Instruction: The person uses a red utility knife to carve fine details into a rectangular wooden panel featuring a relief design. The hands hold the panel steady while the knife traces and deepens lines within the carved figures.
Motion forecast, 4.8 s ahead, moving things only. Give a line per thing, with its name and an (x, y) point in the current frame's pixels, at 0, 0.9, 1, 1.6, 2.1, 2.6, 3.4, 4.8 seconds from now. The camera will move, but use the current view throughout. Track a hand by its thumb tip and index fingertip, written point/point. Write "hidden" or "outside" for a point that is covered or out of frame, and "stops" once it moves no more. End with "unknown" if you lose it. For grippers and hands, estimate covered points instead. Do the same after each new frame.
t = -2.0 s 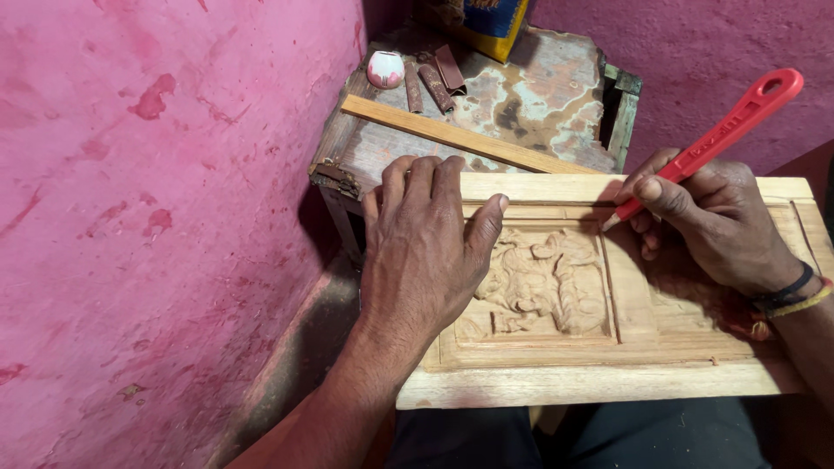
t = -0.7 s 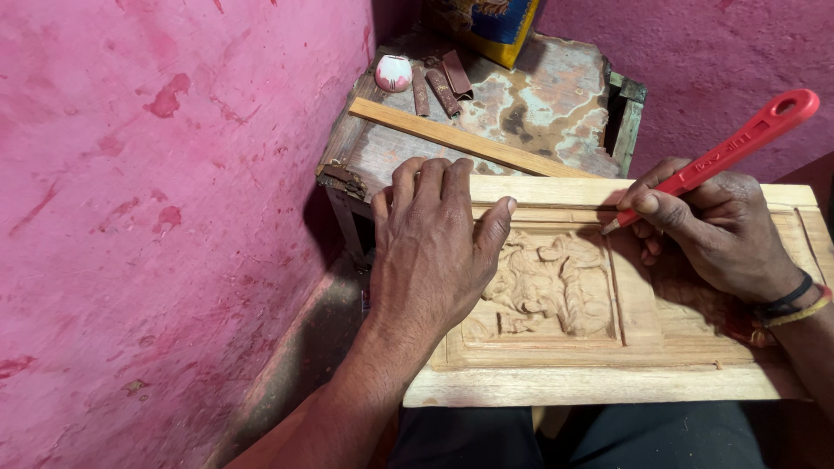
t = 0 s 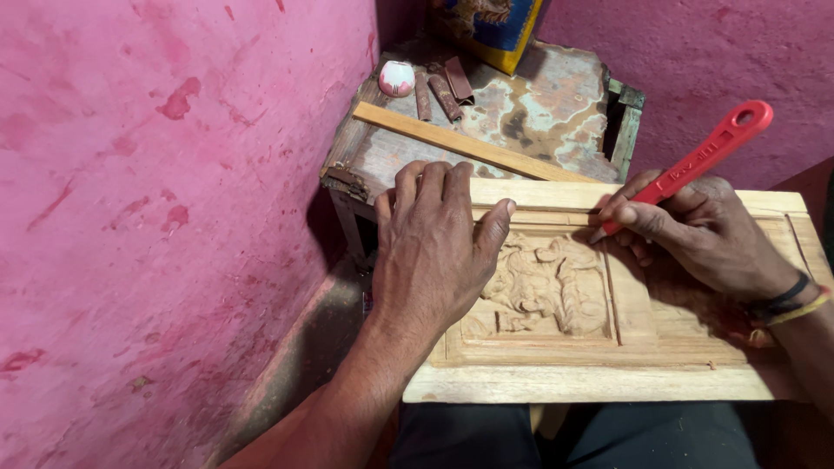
red utility knife: (684, 171) (703, 164) (704, 162) (694, 163) (689, 159) (708, 168) (707, 190) (709, 174)
right hand: (631, 212)/(610, 217) (641, 202)/(621, 206) (638, 199)/(622, 204) (637, 193)/(607, 204) (657, 192)/(640, 180) (646, 201)/(641, 184) (646, 218)/(659, 199) (663, 198)/(649, 192)

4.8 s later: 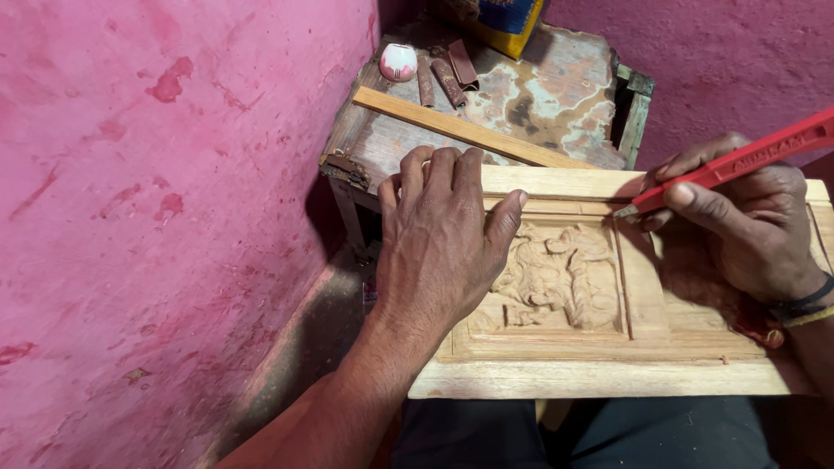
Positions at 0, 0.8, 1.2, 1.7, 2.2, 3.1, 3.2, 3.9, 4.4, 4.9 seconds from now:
red utility knife: (730, 165) (729, 179) (728, 181) (712, 173) (739, 145) (713, 155) (712, 152) (719, 160) (716, 156) (711, 151)
right hand: (679, 191)/(664, 183) (670, 205)/(668, 190) (665, 207)/(660, 194) (649, 210)/(637, 199) (697, 160)/(673, 164) (673, 174)/(648, 193) (676, 174)/(648, 191) (684, 191)/(657, 195) (666, 201)/(648, 197) (648, 197)/(633, 195)

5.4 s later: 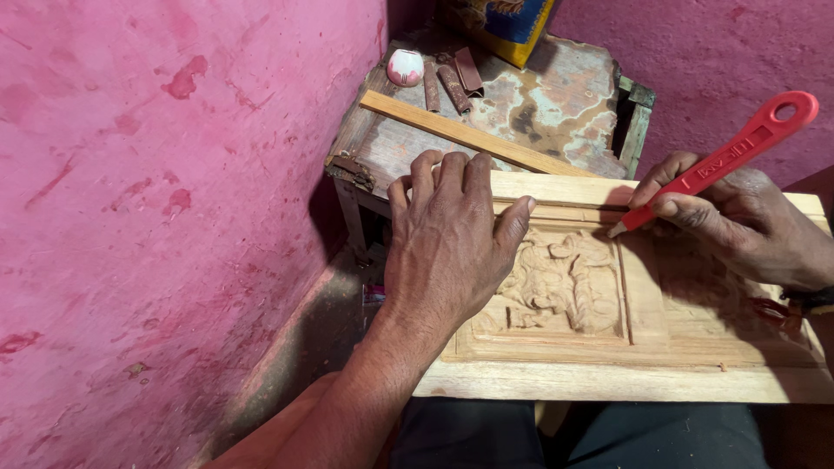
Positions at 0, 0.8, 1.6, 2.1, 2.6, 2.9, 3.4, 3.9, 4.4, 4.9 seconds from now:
red utility knife: (715, 165) (730, 168) (734, 179) (727, 191) (727, 204) (724, 198) (730, 175) (724, 194) stops
right hand: (663, 206)/(635, 211) (684, 189)/(670, 177) (668, 208)/(666, 189) (669, 218)/(670, 203) (669, 222)/(675, 210) (659, 222)/(665, 214) (668, 203)/(664, 193) (668, 214)/(672, 207) (659, 219)/(655, 210) (662, 221)/(658, 212)

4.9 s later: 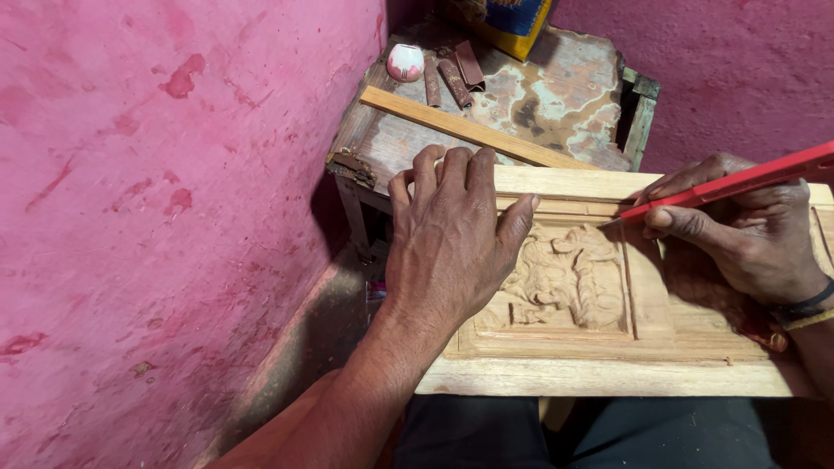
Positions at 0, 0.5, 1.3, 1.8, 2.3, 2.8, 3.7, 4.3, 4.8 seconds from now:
right hand: (663, 214)/(659, 205) (660, 218)/(657, 209) (656, 223)/(651, 211) (656, 221)/(649, 209) (677, 206)/(665, 199) (667, 214)/(657, 200) (677, 205)/(668, 203) stops

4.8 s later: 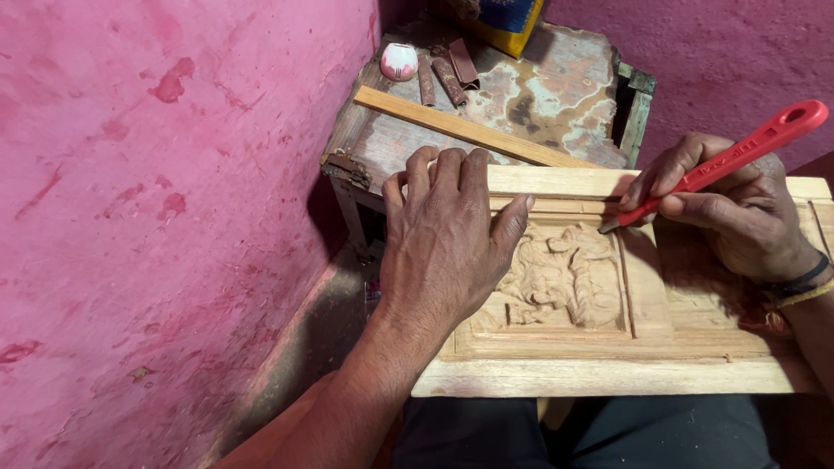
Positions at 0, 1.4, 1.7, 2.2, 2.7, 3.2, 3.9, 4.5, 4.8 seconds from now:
red utility knife: (715, 168) (711, 176) (715, 176) (710, 177) (720, 174) (710, 177) (712, 172) (725, 154) (687, 139)
right hand: (668, 200)/(664, 204) (662, 208)/(651, 194) (661, 207)/(656, 195) (662, 206)/(656, 200) (667, 205)/(662, 204) (662, 206)/(651, 199) (662, 196)/(652, 203) (669, 178)/(657, 146) (648, 187)/(634, 151)

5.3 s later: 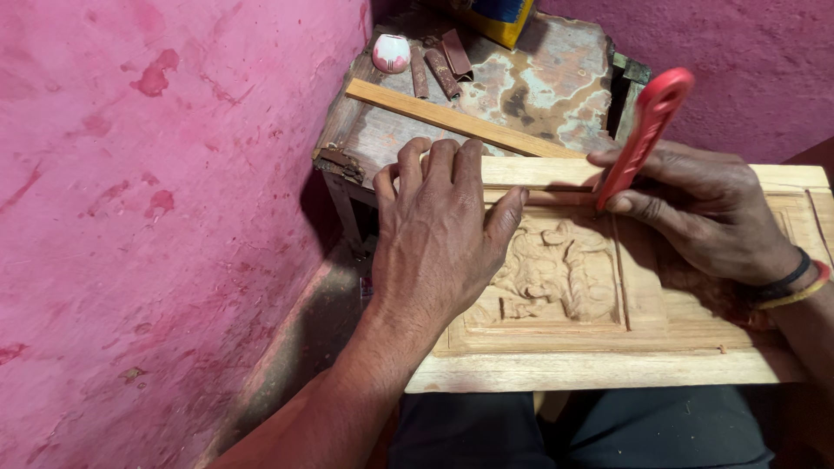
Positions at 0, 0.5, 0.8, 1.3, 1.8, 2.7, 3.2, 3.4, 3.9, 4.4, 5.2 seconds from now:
red utility knife: (640, 143) (630, 182) (621, 151) (623, 180) (621, 171) (763, 136) (742, 205) (735, 203) (727, 194) (722, 178) (727, 181)
right hand: (620, 203)/(602, 160) (621, 222)/(592, 202) (621, 214)/(602, 192) (625, 222)/(603, 205) (625, 222)/(604, 202) (786, 122)/(741, 140) (686, 210)/(658, 205) (684, 195)/(644, 206) (643, 228)/(636, 210) (638, 218)/(627, 206) (642, 230)/(636, 217)

